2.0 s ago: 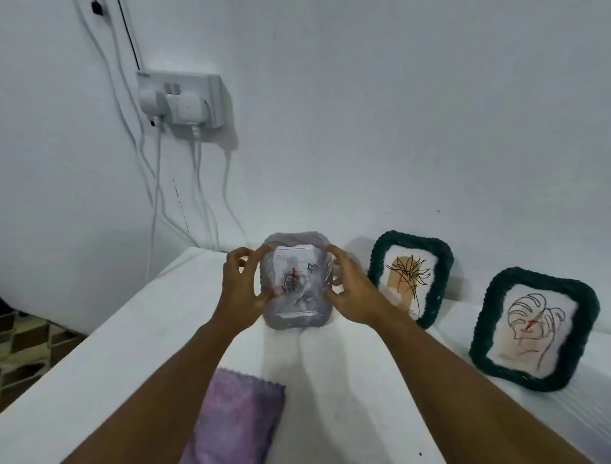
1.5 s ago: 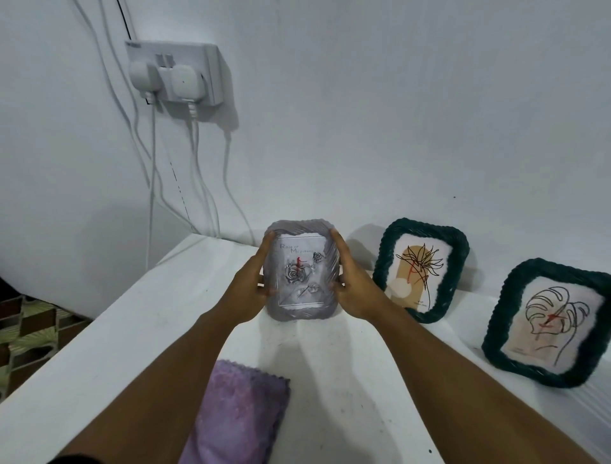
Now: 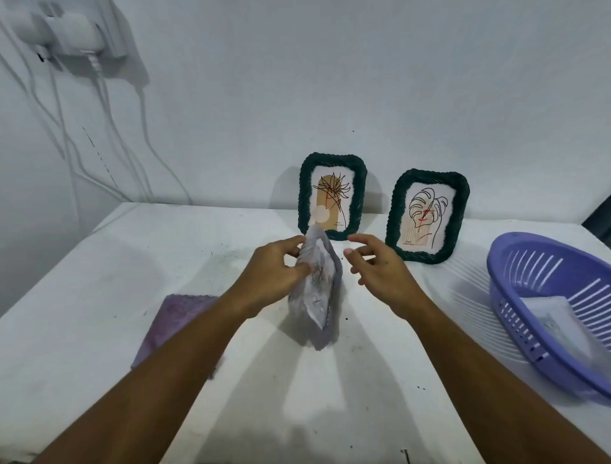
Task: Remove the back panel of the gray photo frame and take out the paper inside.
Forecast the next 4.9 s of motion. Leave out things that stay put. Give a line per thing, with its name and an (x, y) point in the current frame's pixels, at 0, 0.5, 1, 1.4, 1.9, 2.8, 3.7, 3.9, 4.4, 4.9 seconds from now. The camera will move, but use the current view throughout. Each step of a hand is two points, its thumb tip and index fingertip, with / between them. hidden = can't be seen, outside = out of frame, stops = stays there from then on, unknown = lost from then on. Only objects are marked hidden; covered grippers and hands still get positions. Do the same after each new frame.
gray photo frame: (318, 285) (366, 298) (335, 338) (340, 337) stops
brown back panel with stand: hidden (362, 300) (335, 340) (340, 338) stops
left hand: (309, 259)/(310, 232) (347, 285)/(352, 271) (321, 331)/(312, 303) (323, 329)/(313, 304) (323, 321)/(313, 291) (321, 332)/(314, 291) (317, 393)/(314, 367) (316, 393)/(319, 373) (317, 383)/(317, 358) (367, 334)/(329, 313)
right hand: (347, 246)/(347, 235) (379, 250)/(380, 240) (362, 313)/(368, 298) (361, 311)/(364, 288) (361, 314)/(356, 290) (366, 318)/(366, 288) (370, 397)/(373, 371) (369, 396)/(370, 377) (372, 385)/(371, 369) (377, 322)/(370, 310)

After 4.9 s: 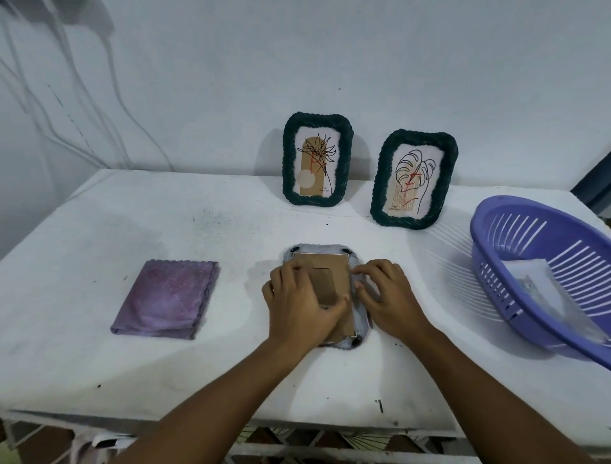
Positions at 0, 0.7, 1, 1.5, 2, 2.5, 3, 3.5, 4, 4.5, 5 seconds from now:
brown back panel with stand: (323, 296) (325, 295) (327, 290) (266, 262) (235, 295) (241, 297) (235, 296) stops
white paper with floral print: hidden hidden hidden (321, 294) (321, 294) (321, 294) (321, 294) (324, 293) (325, 291) (345, 272) (433, 273)
left hand: (346, 294)/(311, 276) (344, 293)/(315, 279) (345, 289)/(317, 277) (277, 256)/(253, 251) (250, 297)/(225, 284) (241, 284)/(222, 274) (290, 283)/(281, 270) (313, 275)/(297, 260) (305, 275)/(302, 258) (325, 262)/(328, 245) (411, 280)/(411, 248)
right hand: (358, 284)/(353, 274) (358, 281)/(352, 272) (359, 281)/(353, 266) (359, 282)/(349, 274) (346, 278)/(353, 270) (331, 279)/(351, 267) (332, 281)/(350, 269) (333, 282)/(347, 268) (333, 279)/(343, 266) (361, 263)/(363, 242) (482, 259)/(483, 236)

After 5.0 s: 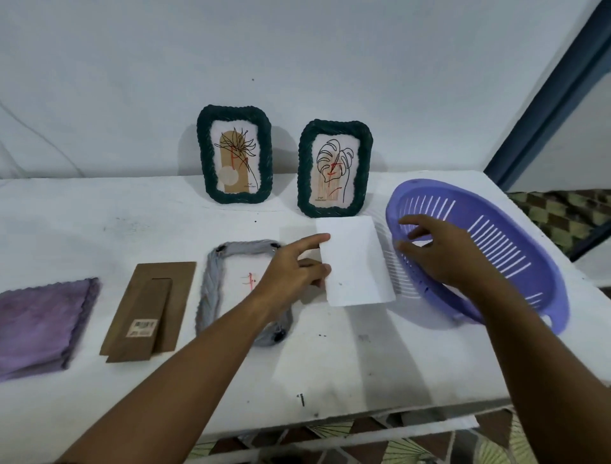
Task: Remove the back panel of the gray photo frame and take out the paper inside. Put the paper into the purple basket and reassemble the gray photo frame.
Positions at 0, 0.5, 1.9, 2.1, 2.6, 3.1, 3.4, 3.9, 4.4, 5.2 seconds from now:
white paper with floral print: (354, 260) (386, 281) stops
white paper with cat picture: hidden hidden (452, 272) (461, 257) (411, 235) (310, 229) (252, 283) (242, 295) stops
left hand: (329, 269)/(329, 237) (363, 283)/(360, 254) (411, 245)/(403, 223) (400, 231)/(404, 224) (391, 225)/(395, 208) (283, 221)/(284, 200) (241, 270)/(235, 256) (235, 283)/(233, 262) (235, 281)/(232, 261) (232, 277)/(232, 256)
right hand: (393, 241)/(395, 219) (405, 230)/(403, 212) (444, 254)/(456, 233) (437, 219)/(442, 220) (410, 215)/(403, 210) (337, 217)/(333, 195) (278, 269)/(275, 254) (269, 282)/(266, 266) (266, 281)/(264, 265) (265, 278)/(264, 260)

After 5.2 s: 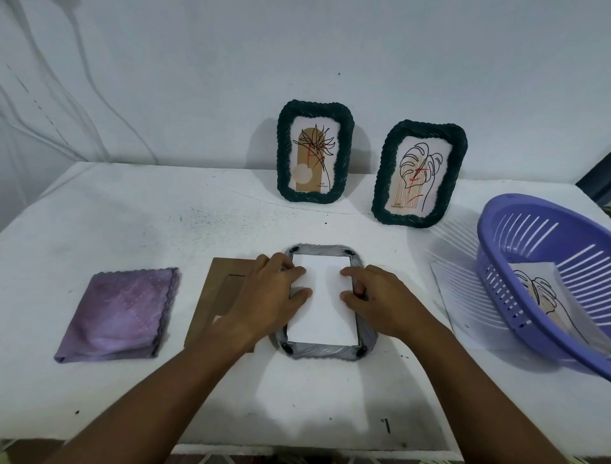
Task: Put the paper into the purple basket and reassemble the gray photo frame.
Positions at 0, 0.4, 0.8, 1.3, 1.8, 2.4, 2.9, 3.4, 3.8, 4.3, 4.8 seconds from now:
brown back panel with stand: (227, 301) (227, 301) (233, 302) (233, 300) (297, 297) (314, 301) stops
left hand: (311, 282)/(308, 260) (310, 281)/(305, 257) (258, 306)/(221, 291) (242, 306)/(217, 300) (311, 296)/(277, 287) (330, 303)/(294, 297) (329, 299)/(292, 295) (329, 299)/(292, 292) (329, 301)/(290, 293) (317, 278)/(287, 266) (294, 266)/(283, 239)
right hand: (342, 287)/(339, 266) (343, 284)/(340, 262) (362, 278)/(363, 262) (364, 281)/(362, 269) (354, 280)/(352, 263) (355, 280)/(353, 264) (354, 280)/(353, 263) (354, 280)/(353, 263) (355, 281)/(353, 263) (348, 269)/(351, 255) (330, 264)/(338, 244)

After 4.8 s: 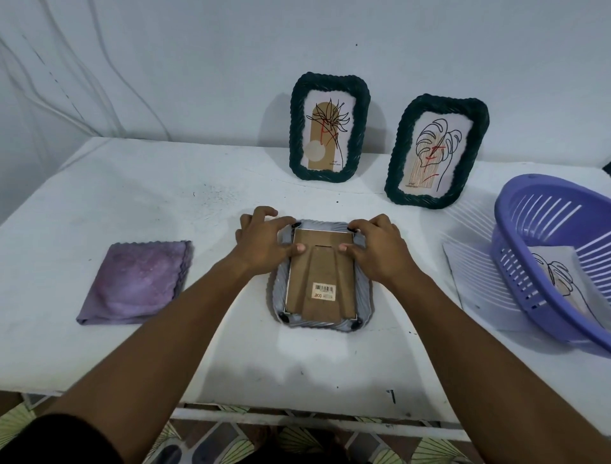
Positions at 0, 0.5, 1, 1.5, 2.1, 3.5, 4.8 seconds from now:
gray photo frame: (322, 276) (322, 276) (322, 275) (322, 273) (322, 274) (314, 258) (302, 271)
brown back panel with stand: (322, 276) (322, 276) (322, 275) (322, 274) (321, 276) (311, 259) hidden
left hand: (305, 242)/(294, 216) (306, 243)/(299, 216) (306, 245)/(303, 224) (285, 321)/(298, 285) (291, 318)/(295, 295) (300, 238)/(307, 225) (274, 257)/(276, 233)
right hand: (341, 241)/(349, 222) (341, 243)/(347, 228) (341, 242)/(347, 226) (357, 321)/(353, 294) (356, 321)/(356, 306) (348, 222)/(348, 217) (335, 271)/(341, 244)

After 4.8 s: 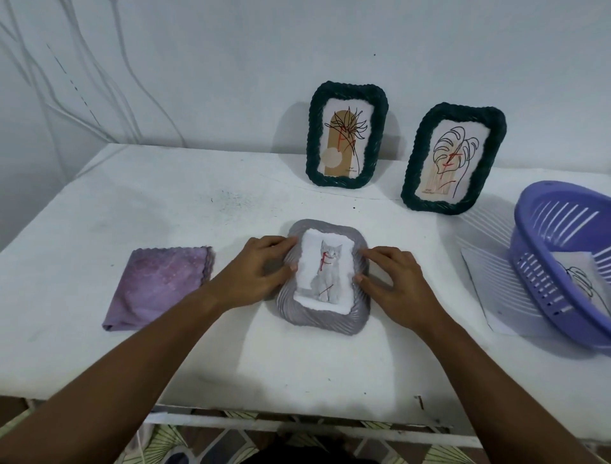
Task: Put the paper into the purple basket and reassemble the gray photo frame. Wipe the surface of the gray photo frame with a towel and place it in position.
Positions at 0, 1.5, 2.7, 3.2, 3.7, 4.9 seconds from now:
folded purple towel: (158, 286) (185, 280) (348, 273) (342, 265) (339, 270) (338, 264)
left hand: (297, 263)/(298, 239) (218, 254)/(208, 264) (299, 267)/(302, 247) (297, 273)/(299, 244) stops
right hand: (357, 277)/(362, 250) (353, 270)/(357, 241) (343, 280)/(346, 251) (329, 268)/(342, 252) (346, 296)/(344, 271) (349, 281)/(341, 275)

